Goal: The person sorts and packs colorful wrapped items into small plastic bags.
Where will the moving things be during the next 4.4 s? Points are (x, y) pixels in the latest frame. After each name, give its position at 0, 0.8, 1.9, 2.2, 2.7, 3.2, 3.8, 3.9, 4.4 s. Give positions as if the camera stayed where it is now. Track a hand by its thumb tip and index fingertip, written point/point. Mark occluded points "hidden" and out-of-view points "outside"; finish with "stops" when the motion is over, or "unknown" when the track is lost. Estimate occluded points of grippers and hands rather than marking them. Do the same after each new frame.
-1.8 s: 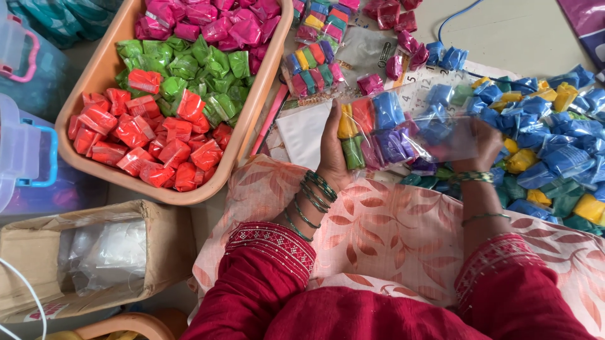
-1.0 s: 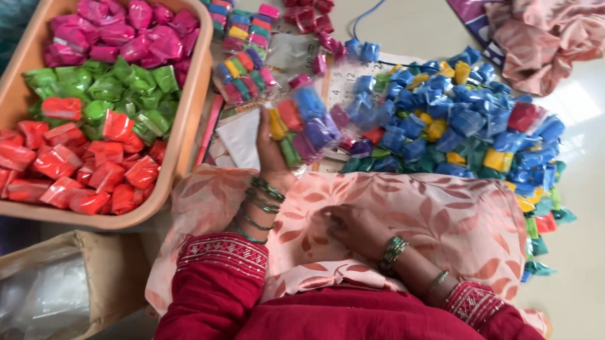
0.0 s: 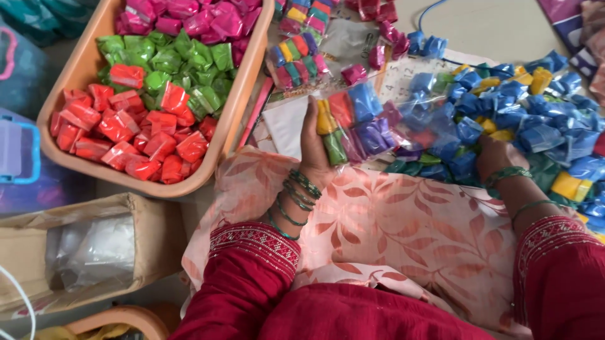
clear plastic bag of multicolored packets: (364, 123) (348, 116) (358, 110) (357, 108) (308, 94) (305, 91) (311, 89) (312, 89) (321, 96)
teal wrapped packet: hidden hidden hidden (543, 164) (373, 159) (354, 151) (353, 143) stops
left hand: (308, 99)/(338, 96) (295, 98)/(314, 82) (292, 105)/(308, 91) (293, 111)/(308, 99) (252, 90)/(278, 77) (242, 87)/(274, 71) (251, 88)/(276, 72) (255, 94)/(276, 79) (263, 88)/(284, 71)
right hand: (484, 150)/(478, 144) (472, 148)/(485, 132) (535, 154)/(546, 163) (548, 161)/(558, 166) (381, 161)/(383, 155) (355, 163)/(360, 150) (353, 160)/(349, 145) (353, 161)/(350, 143) (346, 164)/(347, 146)

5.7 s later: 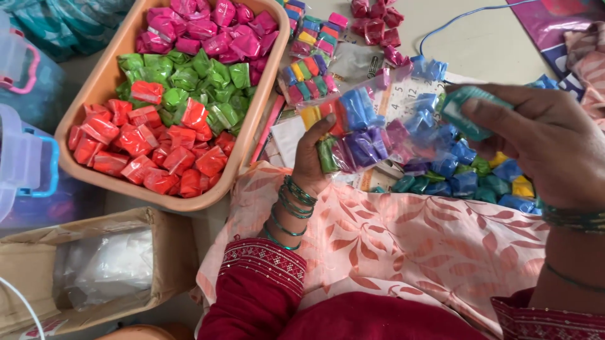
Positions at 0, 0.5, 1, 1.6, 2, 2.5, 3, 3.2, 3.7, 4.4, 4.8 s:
clear plastic bag of multicolored packets: (364, 127) (384, 137) (383, 137) (383, 138) (384, 134) (378, 127) (384, 123) (387, 128) (389, 126) (395, 143) (401, 156)
teal wrapped packet: (470, 110) (425, 105) (402, 111) (389, 112) (390, 112) (387, 103) (393, 100) (398, 107) (399, 102) (407, 116) (413, 135)
left hand: (329, 118)/(341, 108) (349, 122)/(361, 117) (350, 123)/(366, 119) (358, 128)/(371, 127) (356, 132)/(374, 127) (346, 123)/(367, 120) (351, 122)/(369, 116) (359, 126)/(378, 121) (353, 123)/(376, 117) (360, 133)/(379, 131) (354, 134)/(388, 133)
right hand: (483, 97)/(467, 83) (417, 131)/(413, 112) (405, 130)/(420, 109) (412, 137)/(407, 117) (414, 135)/(409, 115) (450, 109)/(434, 97) (418, 148)/(444, 91) (387, 152)/(422, 80) (459, 110)/(443, 80) (430, 180)/(437, 111) (448, 173)/(449, 143)

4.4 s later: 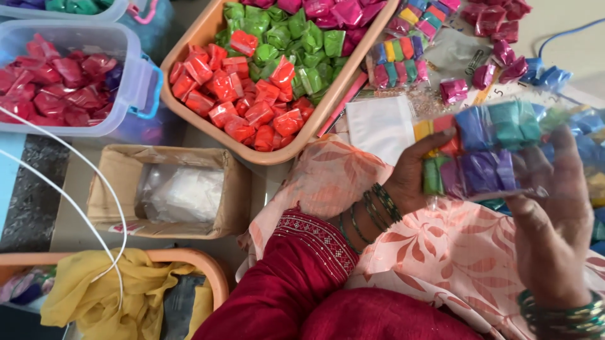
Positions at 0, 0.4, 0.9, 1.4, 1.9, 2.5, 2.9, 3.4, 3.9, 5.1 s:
clear plastic bag of multicolored packets: (490, 149) (490, 166) (500, 177) (496, 167) (499, 153) (414, 138) (404, 143) (412, 138) (468, 152) (485, 151)
teal wrapped packet: (513, 123) (513, 146) (525, 156) (518, 148) (505, 128) (404, 133) (399, 138) (407, 128) (450, 135) (473, 129)
left hand: (446, 132)/(469, 136) (442, 132)/(479, 139) (443, 131)/(496, 138) (430, 124)/(482, 132) (439, 133)/(458, 126) (404, 119)/(407, 112) (398, 130)/(404, 123) (389, 130)/(397, 112) (420, 137)/(424, 97) (467, 145)/(470, 142)
right hand: (531, 192)/(558, 122) (547, 195)/(557, 164) (501, 220)/(553, 172) (553, 227)/(547, 176) (587, 146)/(546, 126) (444, 127)/(423, 126) (417, 153)/(417, 138) (436, 145)/(430, 137) (506, 132)/(493, 122) (545, 144)/(515, 139)

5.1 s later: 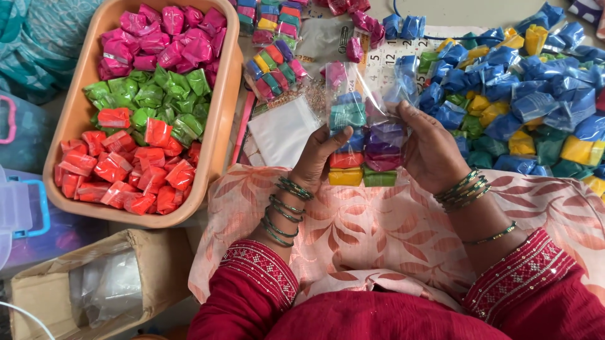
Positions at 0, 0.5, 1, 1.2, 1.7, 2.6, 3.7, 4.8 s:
left hand: (348, 131)/(355, 125) (348, 127)/(357, 124) (341, 122)/(358, 126) (339, 121)/(357, 125) (342, 122)/(356, 124) (339, 122)/(354, 124) (382, 167)/(353, 124) (361, 160)/(357, 131)
right hand: (406, 105)/(384, 109) (407, 106)/(385, 112) (411, 107)/(396, 112) (411, 106)/(397, 111) (411, 108)/(398, 113) (407, 109)/(390, 116) (419, 102)/(399, 104) (419, 101)/(397, 107)

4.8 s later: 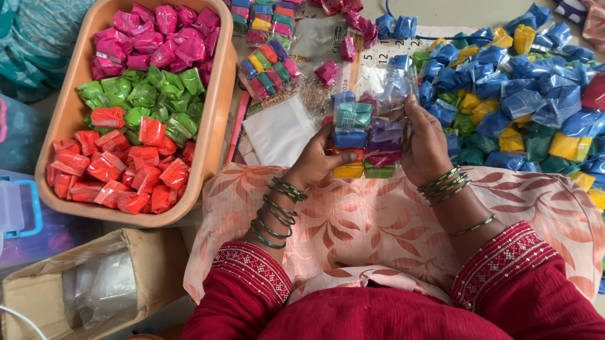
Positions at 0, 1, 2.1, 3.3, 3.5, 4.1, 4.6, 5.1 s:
clear plastic bag of multicolored packets: (369, 128) (355, 145) (343, 144) (335, 155) (336, 154) stops
teal wrapped packet: (353, 115) (337, 143) (326, 144) (321, 159) stops
left hand: (356, 156)/(352, 127) (329, 121)/(334, 120) (322, 123)/(332, 127) (321, 136)/(326, 136) (320, 138)/(326, 137) (321, 142)/(318, 119) (298, 122)/(301, 114) (297, 125)/(304, 123)
right hand: (413, 97)/(391, 103) (389, 109)/(376, 123) (370, 135)/(365, 132) (352, 174)/(352, 167) (351, 178)/(350, 169) (356, 172)/(356, 146) (408, 146)/(411, 121) (329, 179)/(325, 149)

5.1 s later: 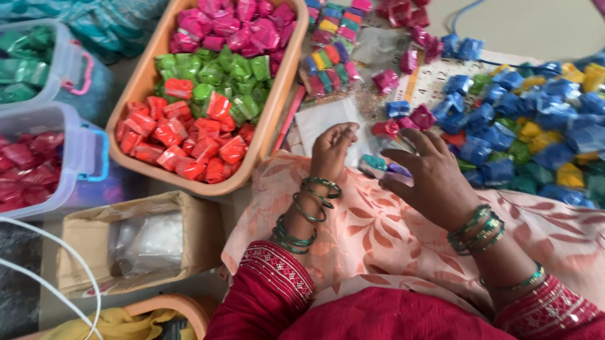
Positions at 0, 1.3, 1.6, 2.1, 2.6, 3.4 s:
clear plastic bag of multicolored packets: (386, 164) (386, 164) (383, 163) (420, 138) (425, 120) (429, 133)
teal wrapped packet: (373, 163) (373, 163) (374, 164) (426, 110) (426, 96) (437, 107)
left hand: (351, 128)/(357, 127) (234, 181)/(143, 99) (266, 129)/(222, 63) (342, 126)/(381, 124) (382, 140)/(390, 127) (381, 129)/(407, 116)
right hand: (384, 184)/(384, 154) (512, 216)/(512, 136) (394, 171)/(396, 160) (466, 83)/(453, 83) (503, 58)/(493, 59) (471, 81)/(464, 75)

